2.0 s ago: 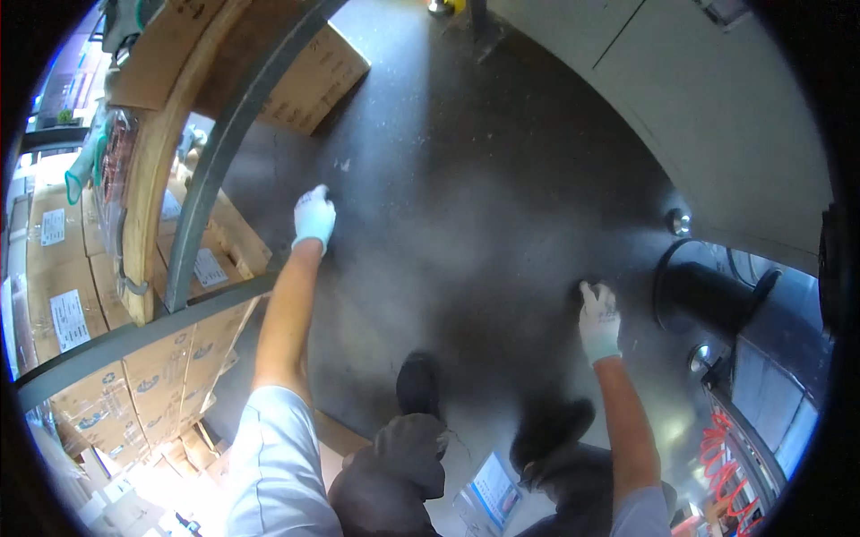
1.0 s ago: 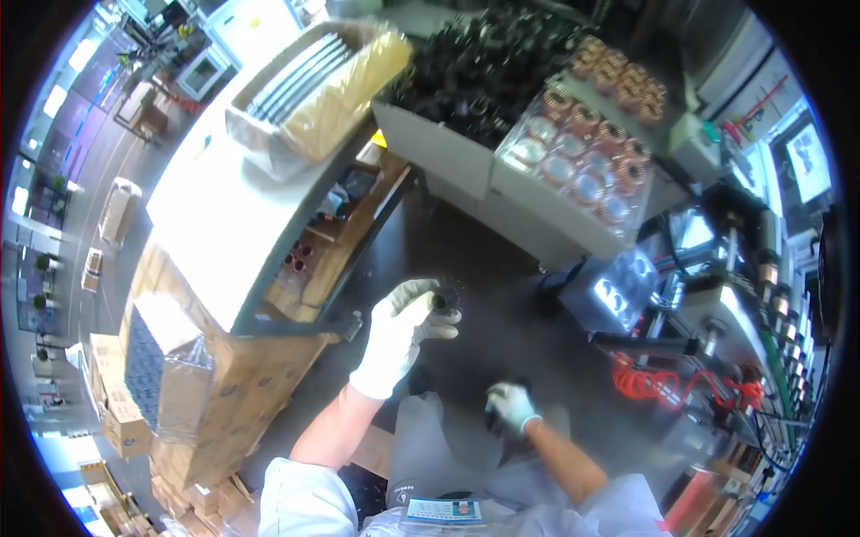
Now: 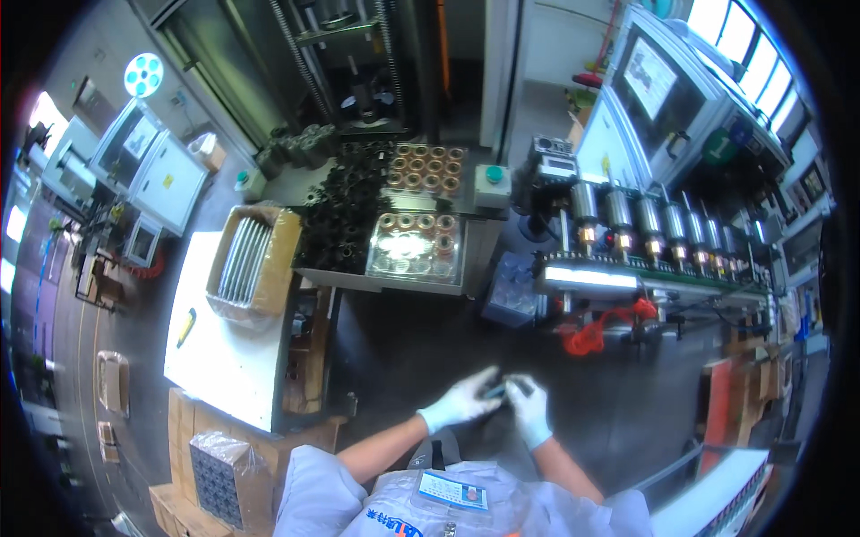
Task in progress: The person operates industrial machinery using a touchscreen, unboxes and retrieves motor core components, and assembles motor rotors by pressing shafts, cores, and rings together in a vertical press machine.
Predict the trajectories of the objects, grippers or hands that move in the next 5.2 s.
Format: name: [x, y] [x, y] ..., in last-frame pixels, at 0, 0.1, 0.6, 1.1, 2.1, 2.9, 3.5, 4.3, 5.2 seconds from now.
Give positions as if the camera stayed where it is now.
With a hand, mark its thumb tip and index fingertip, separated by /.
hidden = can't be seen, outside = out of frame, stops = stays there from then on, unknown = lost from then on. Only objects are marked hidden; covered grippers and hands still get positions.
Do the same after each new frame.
small light-blue flat piece: [496, 392] [506, 396] [473, 275] [427, 189] [402, 147] [662, 250] [638, 251] [652, 246] [609, 234]
red air blow gun with coiled hose: [644, 310] [644, 310] [644, 310] [661, 317] [692, 329] [778, 322] [759, 232] [772, 275] [671, 309]
left hand: [499, 402]/[495, 369] [514, 404]/[516, 389] [482, 280]/[480, 294] [452, 201]/[422, 202] [419, 147]/[418, 149] [667, 255]/[660, 271] [650, 257]/[637, 261] [661, 253]/[653, 258] [621, 246]/[609, 238]
right hand: [508, 385]/[505, 380] [518, 384]/[516, 378] [621, 370]/[624, 355] [627, 311]/[637, 287] [682, 324]/[686, 318] [770, 319]/[773, 313] [753, 235]/[754, 238] [763, 278]/[760, 277] [657, 342]/[655, 320]

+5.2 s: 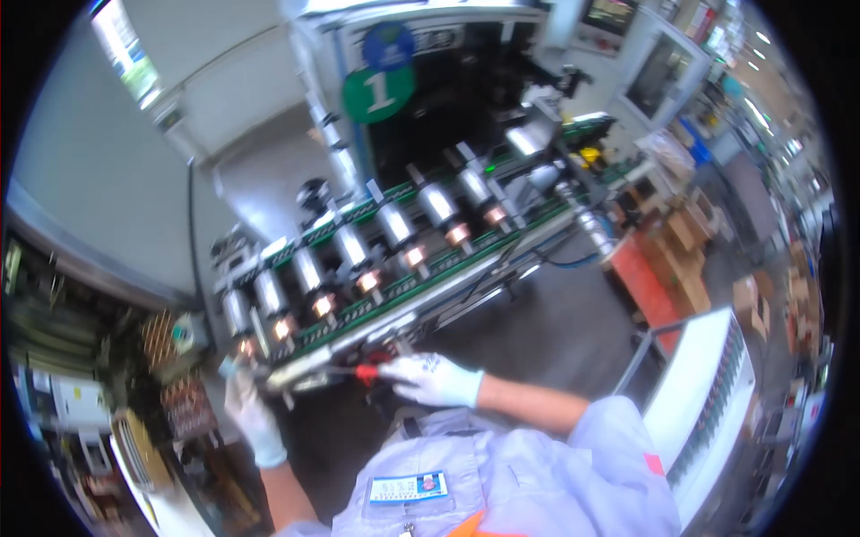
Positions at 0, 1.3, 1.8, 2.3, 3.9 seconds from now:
small light-blue flat piece: [227, 367] [463, 280] [472, 273] [468, 282] [514, 366]
red air blow gun with coiled hose: [367, 372] hidden hidden hidden [402, 409]
left hand: [240, 372]/[245, 355] [485, 279]/[449, 279] [494, 270]/[454, 273] [491, 279]/[455, 282] [520, 375]/[504, 362]
right hand: [400, 392]/[382, 372] [620, 25]/[621, 8] [614, 42]/[610, 26] [608, 44]/[603, 27] [626, 153]/[602, 137]

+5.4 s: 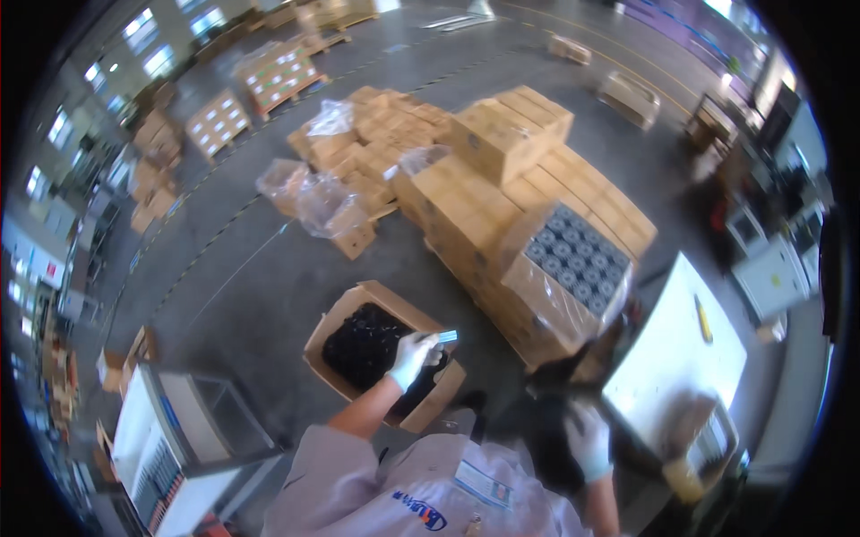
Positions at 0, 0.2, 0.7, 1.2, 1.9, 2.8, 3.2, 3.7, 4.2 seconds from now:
small light-blue flat piece: [446, 337] [444, 311] [405, 242] [414, 156] hidden hidden hidden hidden hidden
left hand: [436, 336]/[437, 339] [435, 307]/[436, 313] [399, 242]/[398, 244] [412, 155]/[410, 157] [412, 183]/[406, 185] [490, 298]/[488, 284] [589, 365]/[584, 366] [525, 191]/[516, 180] [633, 436]/[639, 438]
right hand: [569, 419]/[571, 404] [603, 400]/[603, 389] [624, 299]/[619, 289] [581, 237]/[578, 233] [550, 216]/[552, 216] [521, 498]/[527, 497] [540, 493]/[544, 489] [618, 340]/[619, 336] [595, 464]/[595, 458]

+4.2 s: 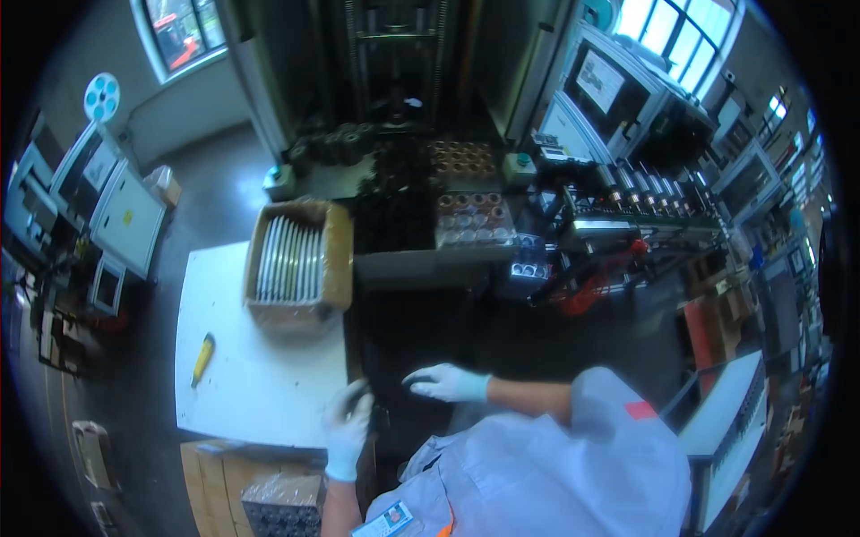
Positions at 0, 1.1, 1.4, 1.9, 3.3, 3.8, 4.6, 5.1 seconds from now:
copper commutator ring: hidden [465, 178] [354, 165] [378, 127] [396, 117] [393, 107] hidden hidden
black plastic end cap: hidden hidden hidden hidden hidden [443, 169] [436, 147] [400, 85]
slotted steel rotor core: hidden [306, 143] [306, 143] [306, 143] [306, 143] [306, 143] [307, 157] [350, 114]
left hand: [366, 400]/[361, 386] [463, 186]/[458, 185] [354, 175]/[351, 177] [374, 134]/[369, 131] [396, 129]/[395, 118] [271, 186]/[273, 175] [308, 175]/[302, 163] [344, 133]/[337, 123]
right hand: [413, 388]/[405, 383] [501, 194]/[495, 187] [397, 110]/[417, 94] [394, 94]/[406, 89] [572, 166]/[582, 149] [450, 180]/[447, 165] [443, 146]/[437, 140] [407, 78]/[403, 76]

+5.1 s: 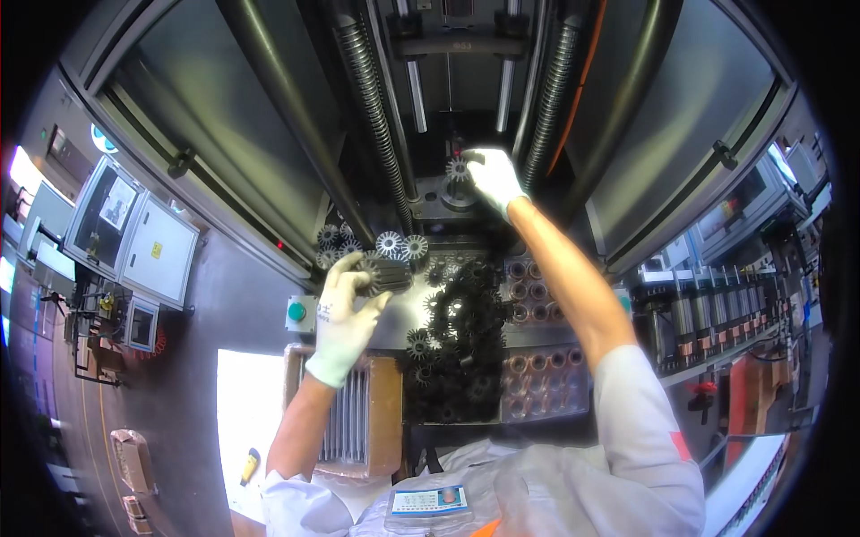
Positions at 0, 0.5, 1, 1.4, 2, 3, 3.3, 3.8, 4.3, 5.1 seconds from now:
slotted steel rotor core: [384, 275] [449, 159] [446, 180] [460, 183] [460, 183] [460, 183] [460, 183] [460, 183] [460, 183] hidden
black plastic end cap: hidden [502, 276] [494, 298] [516, 287] [466, 172] [470, 173] [470, 173] [470, 173] [470, 173] hidden
steel shaft: hidden hidden hidden hidden [335, 384] [454, 103] [451, 80] [452, 88] [473, 101] hidden
left hand: [378, 295]/[366, 284] [459, 180]/[446, 162] [455, 195]/[444, 182] [344, 371]/[341, 365] [343, 388]/[337, 372] [476, 120]/[474, 113] [469, 84]/[469, 80] [469, 83]/[463, 95] [350, 432]/[341, 412] outside
right hand: [469, 162]/[462, 152] [510, 289]/[507, 265] [507, 312]/[500, 300] [528, 291]/[519, 276] [476, 173]/[469, 158] [574, 308]/[567, 286] [619, 391]/[617, 381] [632, 337]/[632, 320] [621, 310]/[613, 298] outside

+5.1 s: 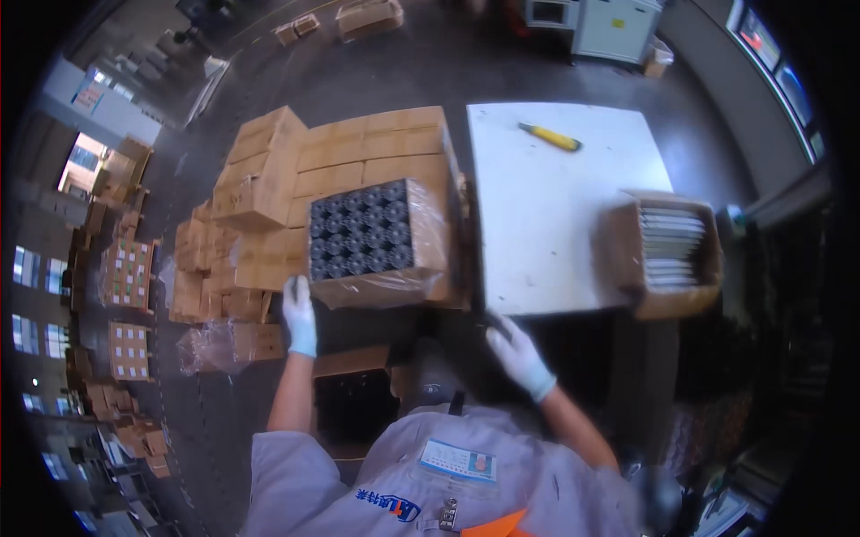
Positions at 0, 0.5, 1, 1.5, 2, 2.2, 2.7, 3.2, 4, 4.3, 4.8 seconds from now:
open plastic-lined box of rotor cores: [371, 239] [376, 252] [368, 256] [377, 290] [366, 288] [363, 284] [370, 276] [384, 269] [484, 250] [523, 230] [535, 201]
left hand: [301, 280]/[296, 276] [319, 253]/[336, 255] [320, 247]/[338, 249] [357, 228]/[369, 240] unknown
right hand: [491, 335]/[491, 312] [447, 222]/[449, 228] [439, 250]/[441, 254] [418, 358]/[419, 347] [407, 332]/[406, 323] [404, 327]/[405, 318] [420, 312]/[421, 307] [444, 286]/[457, 285] [547, 226]/[545, 222] [588, 189]/[574, 199] [617, 159]/[622, 157]

